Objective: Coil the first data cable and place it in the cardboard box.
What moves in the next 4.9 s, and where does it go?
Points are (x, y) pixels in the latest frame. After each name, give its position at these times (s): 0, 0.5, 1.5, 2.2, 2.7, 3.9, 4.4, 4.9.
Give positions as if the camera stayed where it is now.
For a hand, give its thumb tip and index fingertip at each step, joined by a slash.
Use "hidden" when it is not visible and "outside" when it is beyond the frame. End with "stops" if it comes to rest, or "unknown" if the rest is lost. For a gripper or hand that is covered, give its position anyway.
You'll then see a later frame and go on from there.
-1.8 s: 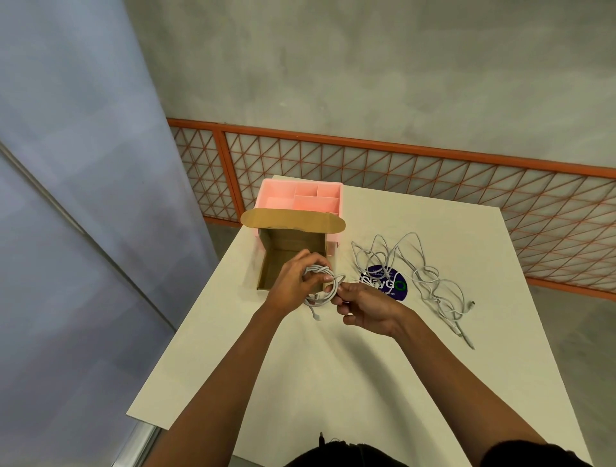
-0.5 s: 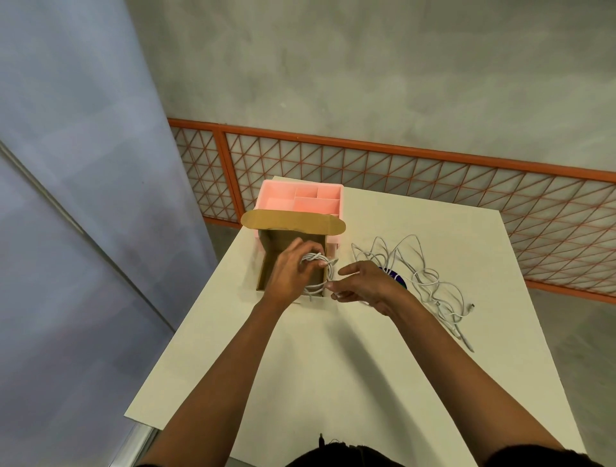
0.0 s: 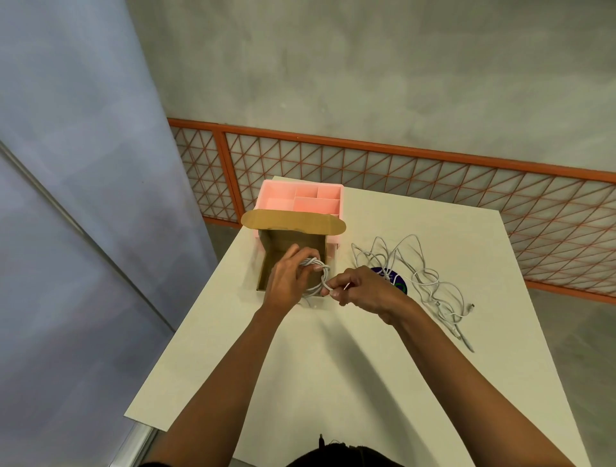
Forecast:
white data cable: (319, 276) (319, 272) (332, 265) (326, 263) (328, 276) (331, 270) (325, 269) (308, 286)
left hand: (319, 260)/(317, 258) (321, 258)/(320, 252) (330, 263)/(325, 246) (318, 259)/(323, 264) (319, 266)/(326, 273) (315, 261)/(324, 268) (313, 263)/(322, 264) (289, 276)/(297, 284)
right hand: (332, 294)/(321, 290) (345, 295)/(339, 293) (336, 277)/(338, 273) (329, 275)/(336, 285) (331, 289)/(326, 280) (339, 269)/(342, 261) (341, 268)/(341, 260) (325, 288)/(324, 286)

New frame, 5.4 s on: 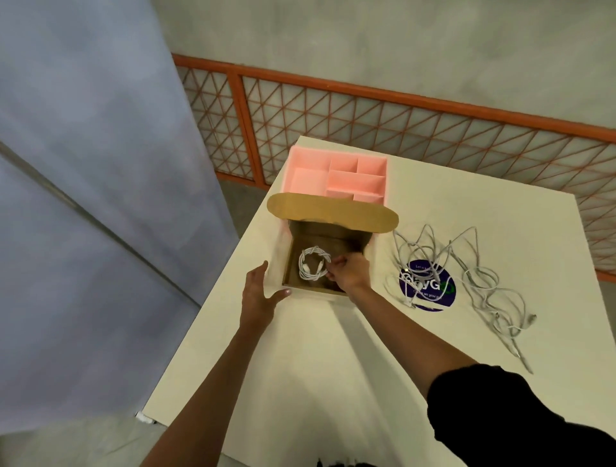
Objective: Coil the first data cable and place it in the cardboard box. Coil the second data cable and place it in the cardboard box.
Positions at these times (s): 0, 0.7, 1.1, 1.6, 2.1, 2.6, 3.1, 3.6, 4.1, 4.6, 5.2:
white data cable: (418, 265) (418, 265) (418, 265) (418, 265) (435, 275) (455, 291) (441, 279) (385, 294) (413, 295) (427, 301) (417, 298)
left hand: (291, 288)/(266, 263) (290, 287)/(267, 261) (338, 292)/(328, 277) (413, 307)/(406, 290) (417, 301)/(422, 304) (438, 274)/(444, 288) (419, 274)/(422, 305) (370, 248)/(394, 239) (405, 280)/(428, 289) (408, 283)/(430, 303) (397, 272)/(437, 284)
right hand: (329, 264)/(328, 266) (331, 271)/(322, 276) (389, 286)/(379, 286) (459, 296)/(448, 287) (452, 300)/(443, 293) (466, 284)/(467, 265) (456, 267)/(450, 278) (413, 310)/(411, 330) (427, 272)/(436, 292) (445, 263)/(433, 289) (449, 267)/(441, 288)

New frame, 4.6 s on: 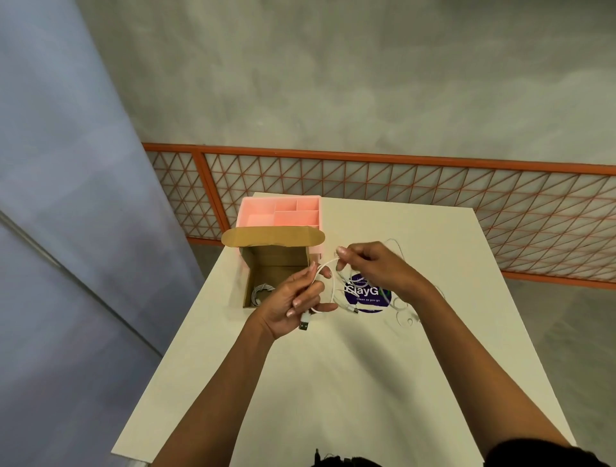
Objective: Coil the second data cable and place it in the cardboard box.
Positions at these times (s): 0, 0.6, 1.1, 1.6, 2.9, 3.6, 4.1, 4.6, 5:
white data cable: (327, 274) (320, 274) (310, 274) (311, 281) (330, 276) (314, 267) (313, 271) (317, 279) (329, 283)
left hand: (318, 268)/(334, 278) (308, 260)/(334, 263) (300, 247)/(318, 239) (313, 253)/(324, 247) (317, 256)/(314, 276) (303, 246)/(325, 241) (308, 250)/(323, 240) (325, 258)/(331, 252) (333, 269)/(355, 274)
right hand: (336, 247)/(336, 269) (343, 251)/(342, 268) (320, 288)/(325, 307) (319, 270)/(329, 294) (335, 256)/(345, 276) (344, 271)/(338, 288) (322, 292)/(323, 315) (325, 277)/(336, 301) (338, 249)/(350, 268)

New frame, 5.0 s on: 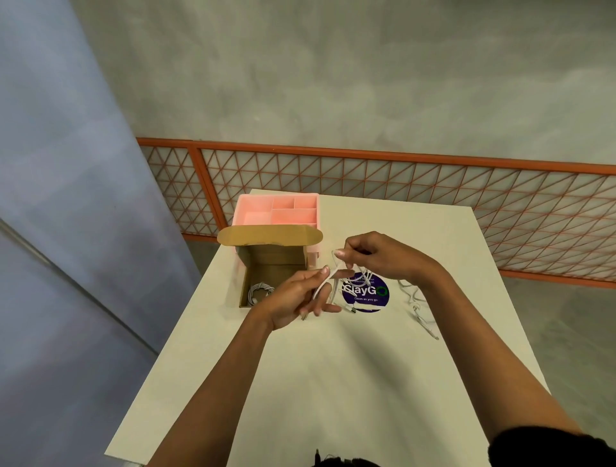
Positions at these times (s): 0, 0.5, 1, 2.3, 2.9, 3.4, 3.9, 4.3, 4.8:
white data cable: (326, 284) (329, 289) (329, 284) (326, 289) (320, 285) (321, 284) (313, 277) (313, 276) (320, 284)
left hand: (331, 270)/(353, 275) (326, 269)/(327, 284) (317, 261)/(312, 281) (320, 263)/(306, 285) (311, 259)/(304, 281) (312, 258)/(309, 277) (304, 253)/(310, 273) (307, 254)/(316, 268) (312, 262)/(323, 273)
right hand: (335, 250)/(347, 269) (334, 259)/(335, 285) (330, 268)/(338, 287) (344, 252)/(337, 250) (331, 267)/(323, 276) (322, 287)/(317, 268) (325, 293)/(324, 285) (324, 275)/(325, 277) (327, 250)/(325, 261)

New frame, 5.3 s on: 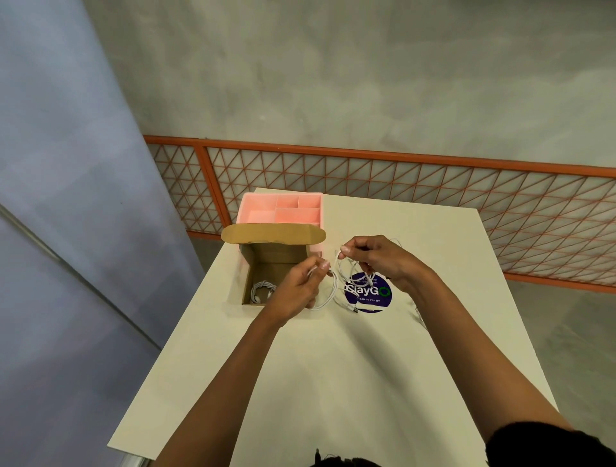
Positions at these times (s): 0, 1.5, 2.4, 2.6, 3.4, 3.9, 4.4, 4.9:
white data cable: (325, 285) (312, 277) (308, 275) (307, 275) (314, 278) (323, 274) (321, 278) (325, 280)
left hand: (326, 265)/(329, 275) (316, 255)/(323, 262) (311, 251)/(320, 257) (308, 250)/(315, 257) (314, 259)/(322, 267) (311, 259)/(320, 270) (318, 257)/(326, 269) (320, 264)/(326, 273)
right hand: (339, 248)/(338, 259) (326, 270)/(312, 273) (316, 281)/(324, 270) (319, 281)/(323, 266) (350, 245)/(341, 251) (354, 242)/(345, 247) (349, 245)/(340, 251) (354, 241)/(346, 246)

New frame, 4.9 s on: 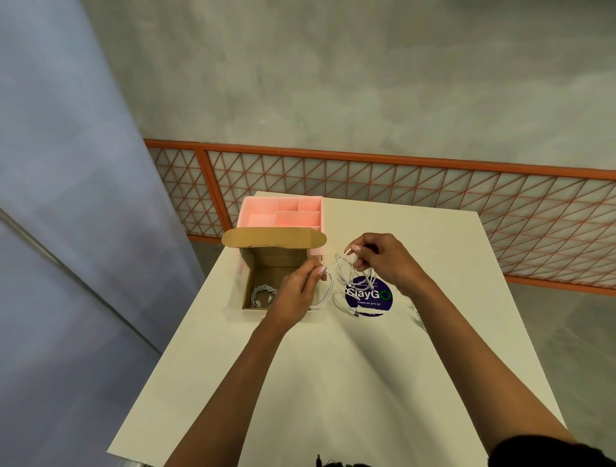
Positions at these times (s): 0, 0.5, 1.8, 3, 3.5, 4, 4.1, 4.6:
white data cable: (325, 284) (327, 282) (315, 281) (322, 278) (316, 276) stops
left hand: (321, 268)/(326, 277) (325, 264)/(327, 276) (314, 262)/(319, 266) (318, 261)/(327, 264) (327, 259)/(329, 258) (328, 258)/(331, 255) (327, 257)/(332, 255) (324, 259)/(325, 257)
right hand: (355, 245)/(347, 251) (348, 257)/(338, 255) (328, 280)/(327, 275) (350, 264)/(339, 268) (347, 264)/(338, 267) (344, 258)/(339, 254) (339, 261)/(336, 257) (334, 270)/(327, 274)

